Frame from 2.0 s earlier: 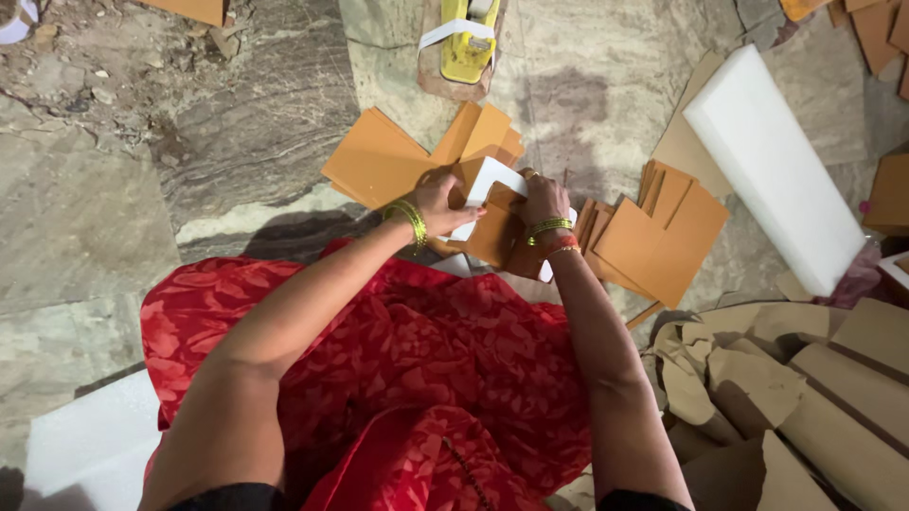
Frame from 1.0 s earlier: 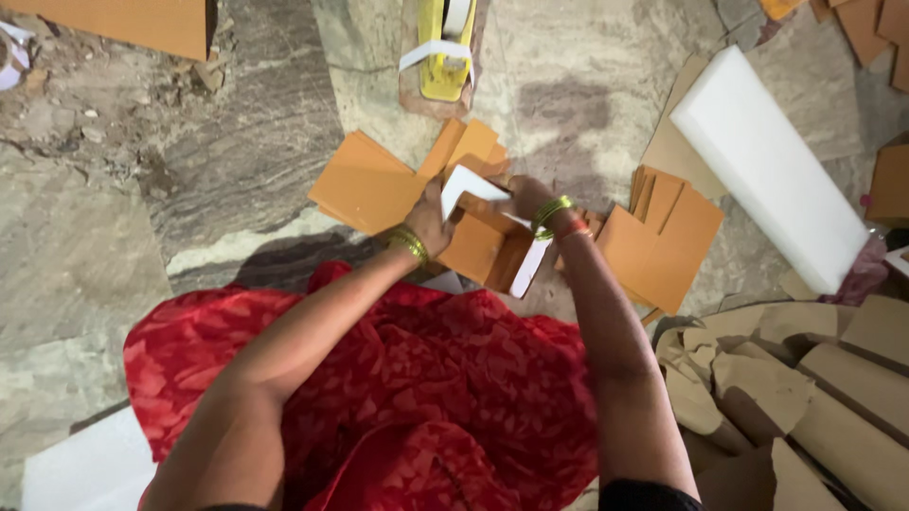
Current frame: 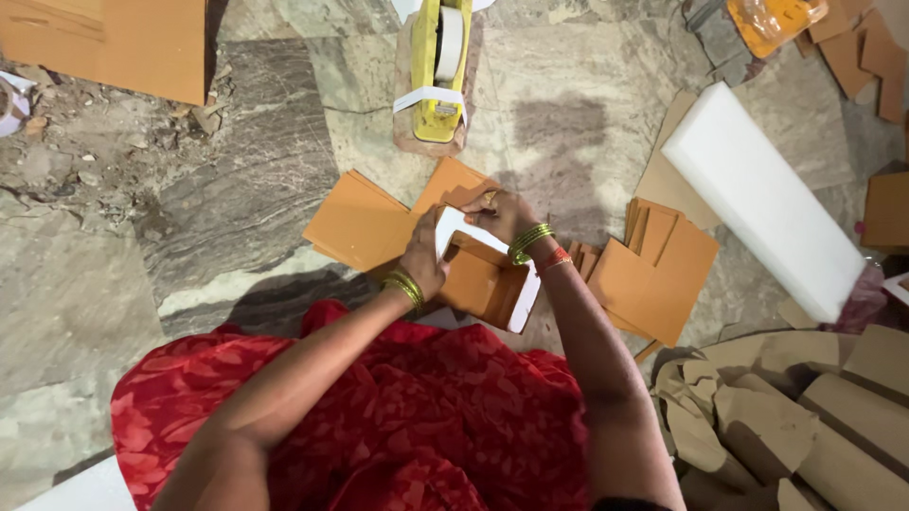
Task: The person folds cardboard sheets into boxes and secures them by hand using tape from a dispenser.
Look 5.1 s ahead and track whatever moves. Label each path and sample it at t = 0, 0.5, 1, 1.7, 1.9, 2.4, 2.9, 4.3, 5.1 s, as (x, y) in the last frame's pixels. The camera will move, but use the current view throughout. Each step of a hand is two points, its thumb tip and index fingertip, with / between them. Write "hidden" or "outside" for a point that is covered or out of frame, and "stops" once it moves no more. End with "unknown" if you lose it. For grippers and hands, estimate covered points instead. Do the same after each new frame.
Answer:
foam-lined orange cardboard box: (486, 270) (475, 268) (473, 252) (463, 221) (459, 219) (468, 221) (467, 225) (461, 235) (463, 244)
left hand: (443, 263)/(427, 207) (445, 251)/(447, 192) (439, 234)/(442, 186) (424, 209)/(416, 162) (424, 208)/(415, 161) (425, 210)/(415, 163) (422, 214)/(414, 166) (427, 221)/(424, 172) (432, 218)/(435, 172)
right hand: (468, 221)/(466, 210) (460, 242)/(462, 205) (472, 237)/(476, 214) (456, 94)/(461, 105) (457, 99)/(460, 105) (456, 233)/(448, 231) (439, 205)/(452, 217) (456, 177)/(464, 180) (441, 210)/(447, 188)

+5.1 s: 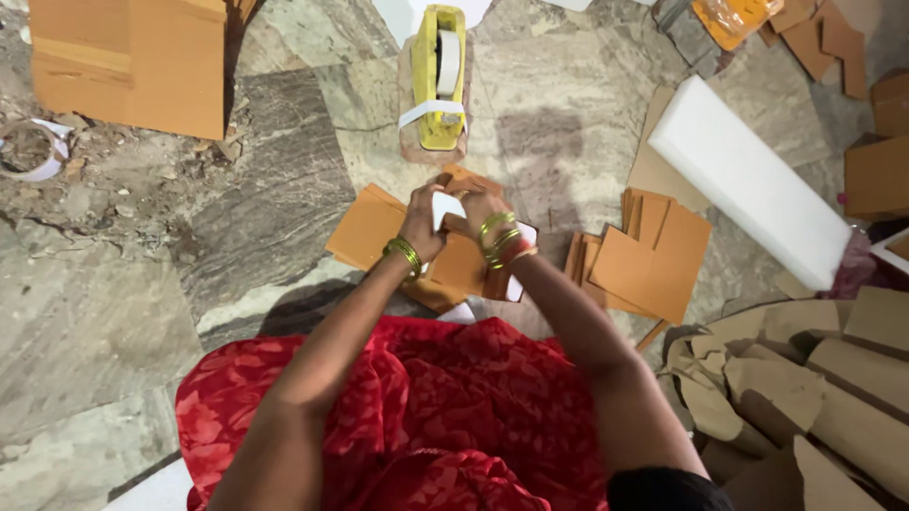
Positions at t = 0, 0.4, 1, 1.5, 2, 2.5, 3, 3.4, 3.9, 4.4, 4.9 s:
foam-lined orange cardboard box: (473, 253) (471, 238) (448, 247) (439, 248) (446, 246) (448, 248) (446, 247) (442, 245) (448, 251) stops
left hand: (441, 230)/(441, 186) (435, 231)/(429, 194) (430, 204)/(448, 183) (433, 211)/(438, 183) (434, 208)/(446, 181) (435, 208)/(446, 181) (442, 210)/(438, 184) (439, 209)/(433, 183) (441, 212)/(437, 185) stops
right hand: (449, 221)/(453, 200) (459, 211)/(480, 173) (455, 113)/(464, 127) (462, 150)/(462, 149) (439, 235)/(438, 232) (441, 215)/(436, 216) (486, 181)/(504, 161) (477, 186)/(487, 161) (454, 132)/(447, 138) (453, 184)/(455, 183) (455, 196)/(461, 189)

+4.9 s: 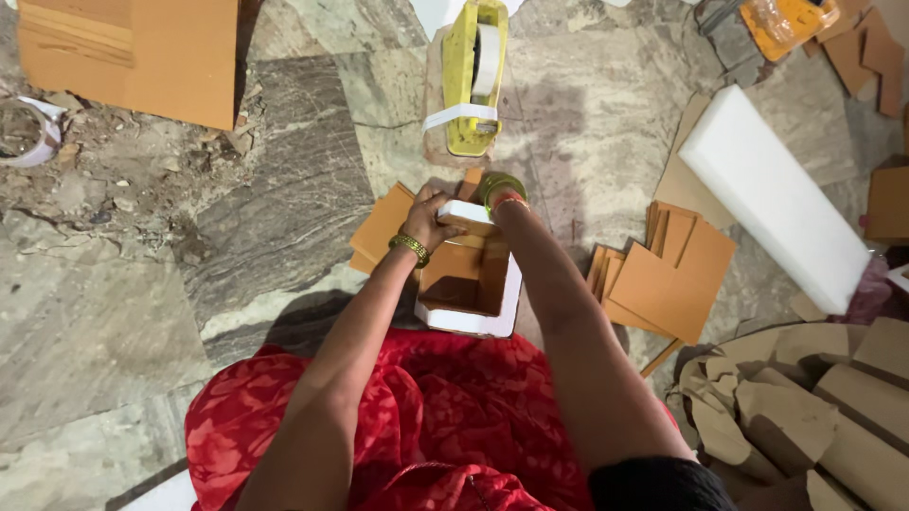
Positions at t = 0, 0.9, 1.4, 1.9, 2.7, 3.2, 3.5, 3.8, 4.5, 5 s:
foam-lined orange cardboard box: (467, 268) (436, 248) (441, 248) (440, 243) (443, 242) (440, 237) (442, 241) (445, 239) (439, 244) (430, 235)
left hand: (468, 228)/(459, 202) (449, 220)/(454, 198) (453, 226)/(456, 201) (457, 217)/(462, 195) (461, 229)/(460, 192) (457, 211)/(452, 192) (456, 213)/(450, 193) (455, 216)/(451, 189) (463, 227)/(459, 183) (450, 216)/(445, 199)
right hand: (474, 206)/(481, 198) (495, 230)/(504, 204) (476, 111)/(475, 119) (505, 218)/(483, 216) (453, 235)/(453, 225) (442, 214)/(446, 214) (482, 194)/(482, 189) (474, 132)/(468, 131) (459, 188)/(463, 185) (468, 174)/(467, 168)

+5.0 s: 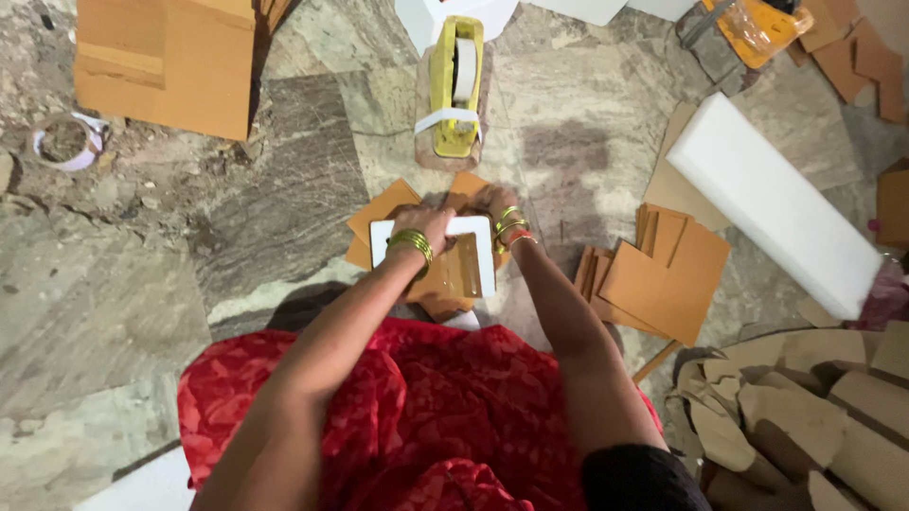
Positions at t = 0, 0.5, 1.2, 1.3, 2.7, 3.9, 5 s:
foam-lined orange cardboard box: (433, 258) (437, 276) (436, 271) (439, 252) (444, 268) (435, 282) (444, 285)
left hand: (450, 238)/(446, 224) (435, 251)/(443, 196) (369, 298)/(370, 277) (382, 317)/(399, 281) (436, 217)/(432, 199) (456, 249)/(428, 204) (458, 265)/(439, 227)
right hand: (470, 202)/(469, 197) (461, 241)/(466, 224) (475, 265)/(492, 253) (478, 269)/(497, 257) (496, 157)/(489, 161) (469, 252)/(475, 229) (466, 222)/(468, 218)

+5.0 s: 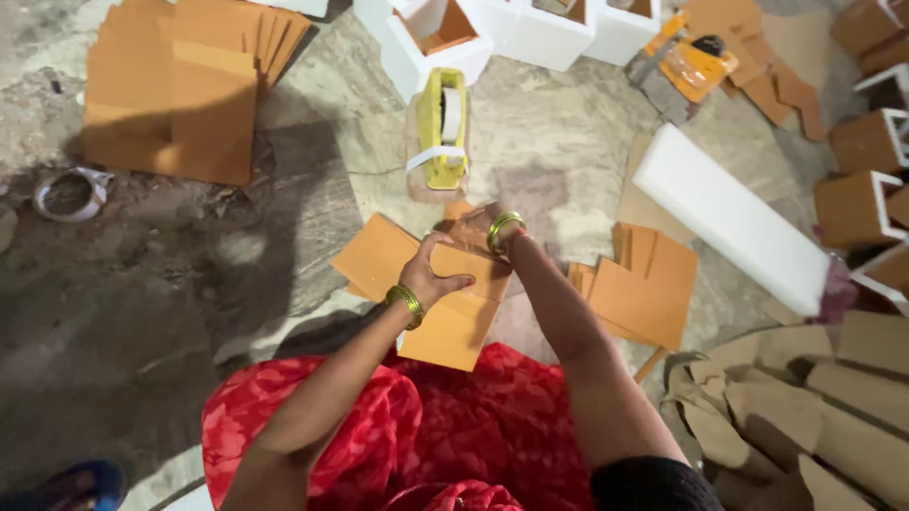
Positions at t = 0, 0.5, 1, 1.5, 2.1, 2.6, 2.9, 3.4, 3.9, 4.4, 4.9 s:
foam-lined orange cardboard box: (454, 304) (490, 363) (500, 443) (480, 468) (456, 428) (462, 389) (463, 410) (490, 375) (487, 313) (472, 292) (462, 287)
left hand: (468, 284)/(446, 251) (491, 410)/(485, 367) (497, 486)/(485, 441) (472, 438)/(461, 409) (445, 383)/(431, 356) (376, 359)/(384, 336) (398, 362)/(419, 360) (441, 419)/(415, 369) (479, 301)/(464, 269) (465, 246)/(460, 227) (446, 238)/(439, 224)
right hand: (468, 241)/(469, 238) (536, 258)/(551, 245) (509, 319)/(526, 279) (497, 422)/(545, 360) (475, 429)/(498, 393) (556, 379)/(550, 344) (525, 400)/(525, 369) (537, 378)/(547, 347) (496, 371)/(506, 337) (475, 157)/(477, 160) (482, 213)/(481, 207)

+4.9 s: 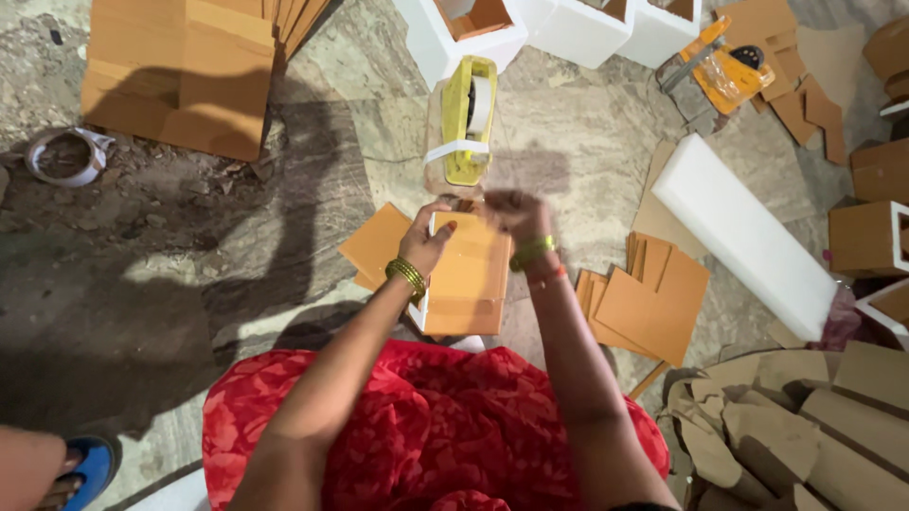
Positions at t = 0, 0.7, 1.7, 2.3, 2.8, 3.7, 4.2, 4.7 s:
foam-lined orange cardboard box: (463, 274) (460, 285) (479, 295) (515, 399) (487, 489) (462, 480) hidden hidden
left hand: (453, 224)/(448, 210) (475, 248)/(447, 221) (497, 293)/(477, 256) (514, 453)/(507, 410) (469, 424)/(463, 399) (435, 409)/(461, 399) (435, 381)/(441, 367) (449, 313)/(446, 305)
right hand: (491, 204)/(490, 198) (495, 226)/(501, 233) (482, 228)/(485, 227) (517, 325)/(555, 274) (499, 439)/(549, 364) (578, 465)/(522, 439) (902, 405)/outside (603, 141)/(587, 150)

